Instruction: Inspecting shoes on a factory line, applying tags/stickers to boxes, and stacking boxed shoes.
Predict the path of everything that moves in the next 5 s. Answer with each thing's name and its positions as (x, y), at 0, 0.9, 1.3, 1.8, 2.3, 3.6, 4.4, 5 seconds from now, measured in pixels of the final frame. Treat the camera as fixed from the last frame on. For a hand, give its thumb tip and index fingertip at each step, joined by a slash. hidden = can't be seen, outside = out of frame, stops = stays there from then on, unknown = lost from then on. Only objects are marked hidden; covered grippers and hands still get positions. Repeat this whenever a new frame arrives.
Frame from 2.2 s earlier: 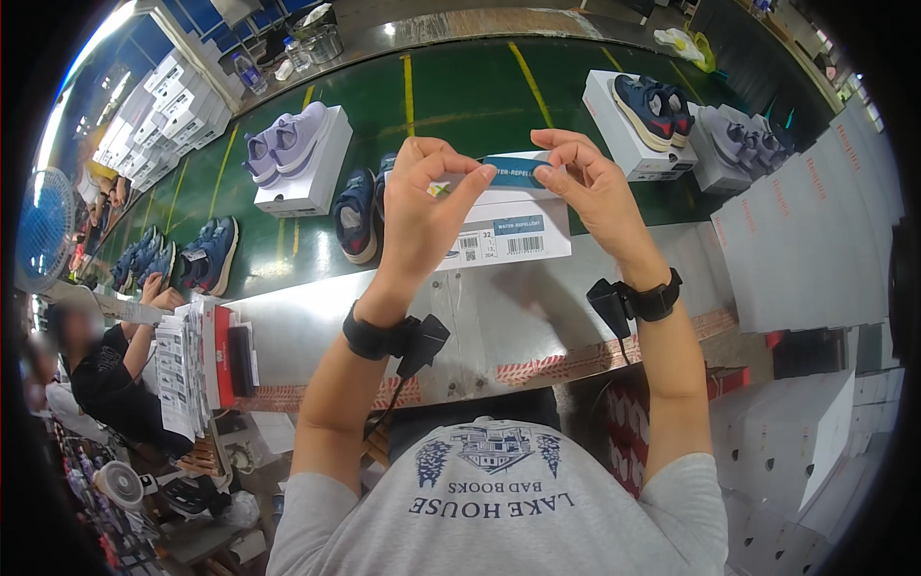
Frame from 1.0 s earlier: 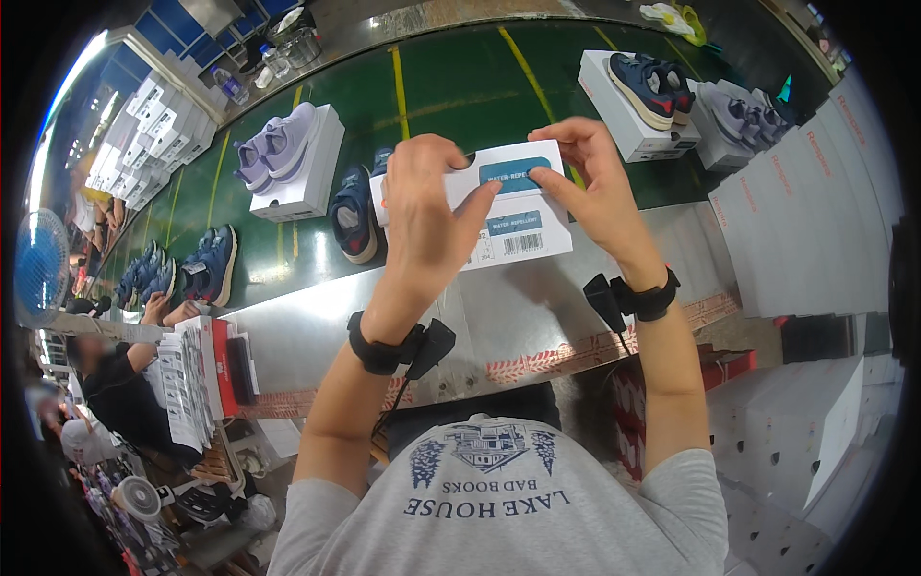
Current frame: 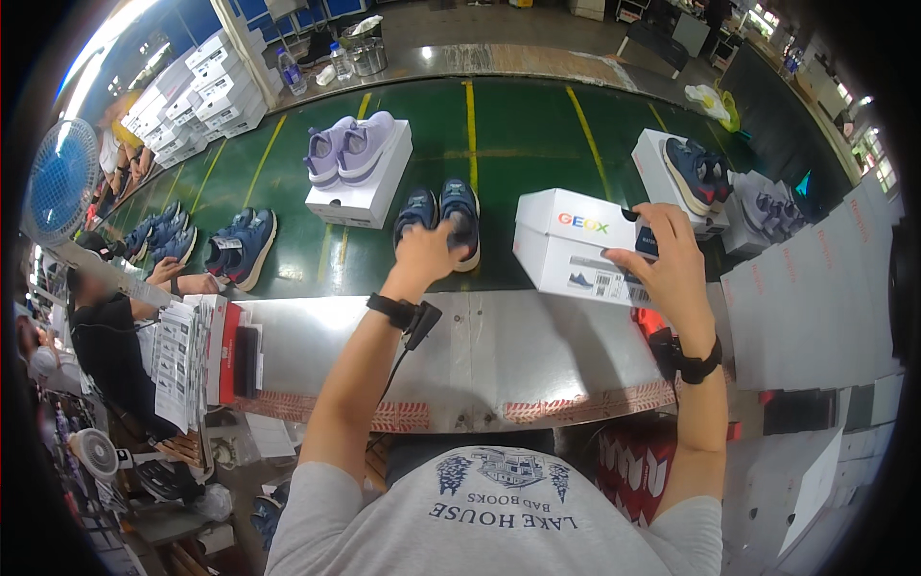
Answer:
white GEOX shoe box: (583, 248) (544, 178) stops
pair of navy sneakers: (439, 220) (538, 171) (585, 180) (597, 186) (615, 158) hidden (660, 171) (660, 171)
orange air blow gun: (648, 325) (675, 318) (675, 321) (713, 272) (649, 304) hidden hidden hidden
white GEOX shoe box: hidden hidden hidden hidden hidden (650, 254) (472, 248) (463, 249)
blue water-repellent sticker: hidden hidden hidden hidden hidden hidden (106, 294) (155, 292)
left hand: (465, 247)/(451, 221) (451, 149)/(500, 156) (499, 144)/(544, 159) (523, 147)/(563, 165) (618, 190)/(601, 165) (347, 299)/(338, 289) (204, 276)/(201, 271) (250, 255)/(254, 250)
right hand: (609, 265)/(635, 217) (664, 337)/(674, 311) (676, 339)/(680, 316) (710, 290)/(707, 276) (638, 320)/(660, 302) (780, 317)/(798, 274) (525, 229)/(515, 187) (522, 240)/(513, 193)

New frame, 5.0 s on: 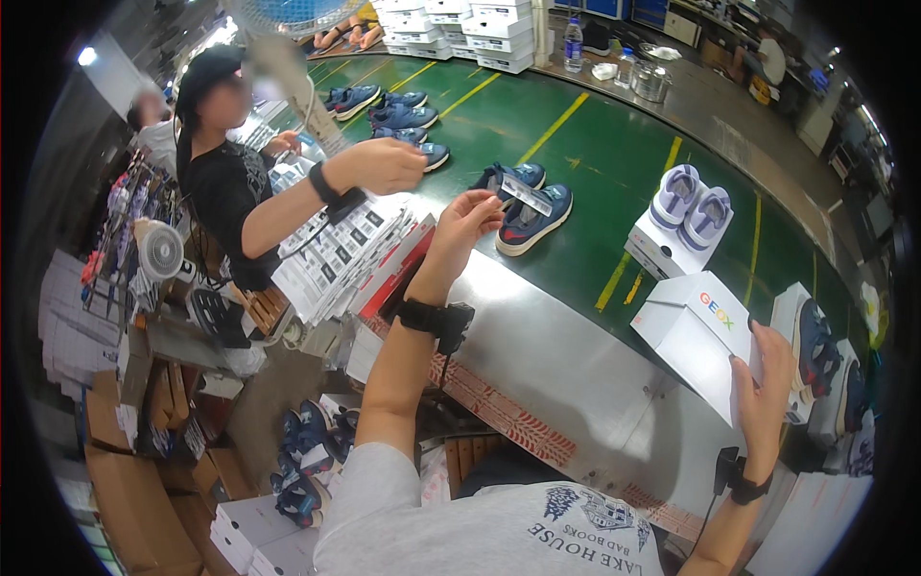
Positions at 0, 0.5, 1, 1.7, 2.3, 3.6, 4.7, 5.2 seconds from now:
white GEOX shoe box: (696, 340) (700, 344) (702, 356) (688, 312) (699, 322) (720, 329) (716, 345) (722, 373)
blue water-repellent sticker: (351, 162) (408, 196) (486, 170) (586, 222) (651, 280) (689, 309) (781, 376) (802, 412)
white barcode label: (527, 194) (527, 194) (525, 196) (683, 290) (692, 329) (697, 344) hidden (696, 383)
left hand: (491, 199)/(492, 195) (438, 183)/(417, 158) (496, 183)/(489, 145) (644, 252)/(625, 164) (669, 299)/(676, 256) (671, 328)/(702, 279) (720, 420)/(770, 272) (730, 400)/(759, 333)
right hand: (740, 365)/(759, 327) (742, 365)/(759, 328) (729, 384)/(753, 347) (720, 327)/(735, 297) (716, 364)/(729, 366) (743, 359)/(754, 334) (737, 359)/(742, 341) (762, 383)/(767, 388)

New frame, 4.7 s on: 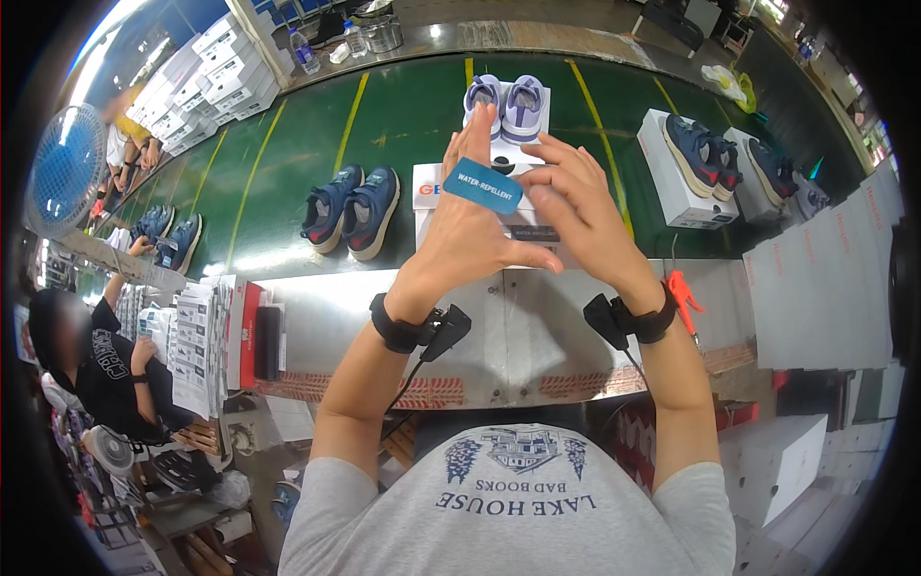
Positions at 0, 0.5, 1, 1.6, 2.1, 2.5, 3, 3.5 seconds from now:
white GEOX shoe box: (486, 210) (517, 230) (532, 240) (548, 240) (551, 233) (555, 227) (570, 250) (537, 252)
blue water-repellent sticker: (482, 187) (541, 197) (556, 215) (564, 218) (569, 216) (605, 205) (624, 241) (596, 261)
white barcode label: hidden (525, 255) (540, 269) (555, 268) (563, 265) (555, 259) (573, 283) (544, 305)
pair of navy sneakers: (351, 210) (351, 210) (351, 210) (351, 210) (351, 210) (351, 210) (351, 210) (402, 203)
left hand: (558, 272)/(485, 107) (544, 248)/(529, 166) (540, 210)/(531, 204) (552, 211)/(544, 205) (549, 203)/(549, 182) (522, 192)/(552, 168) (456, 178)/(458, 153) (420, 249)/(404, 227)
right hand: (526, 207)/(525, 186) (576, 207)/(590, 208) (586, 217)/(602, 221) (597, 223)/(616, 219) (591, 216)/(593, 182) (551, 261)/(572, 192) (598, 261)/(620, 202) (571, 277)/(592, 216)

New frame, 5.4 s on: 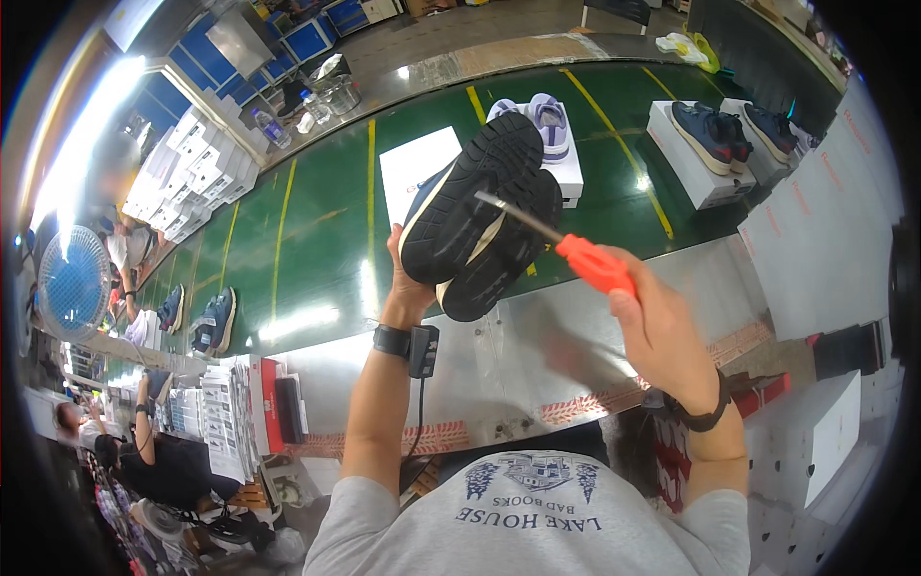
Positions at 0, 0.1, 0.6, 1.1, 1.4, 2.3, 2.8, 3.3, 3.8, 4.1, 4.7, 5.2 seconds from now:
orange air blow gun: (593, 265) (619, 259) (585, 299) (660, 267) (670, 281) stops
pair of navy sneakers: (481, 216) (478, 208) (459, 188) (445, 160) (455, 153) (394, 249) hidden hidden hidden hidden hidden hidden
white GEOX shoe box: hidden hidden hidden hidden hidden hidden (422, 268) (437, 257) (453, 239) (468, 225) (469, 227) (475, 236)
pair of navy sneakers: hidden hidden hidden hidden hidden (386, 530) (386, 530) (386, 530) (387, 527) (354, 516) (282, 526) (266, 495)
left hand: (390, 220)/(440, 209) (391, 215)/(440, 205) (371, 210)/(421, 191) (478, 181)/(447, 179) (491, 175)/(462, 164) (326, 403)/(303, 399) (398, 559)/(395, 558) (367, 546)/(361, 539) (371, 531)/(374, 528) (347, 536)/(342, 529) (285, 556)/(283, 549) (265, 524)/(266, 520)
right hand: (629, 279)/(627, 240) (632, 295)/(633, 259) (604, 322)/(596, 292) (662, 285)/(677, 258) (789, 379)/(825, 351) unknown

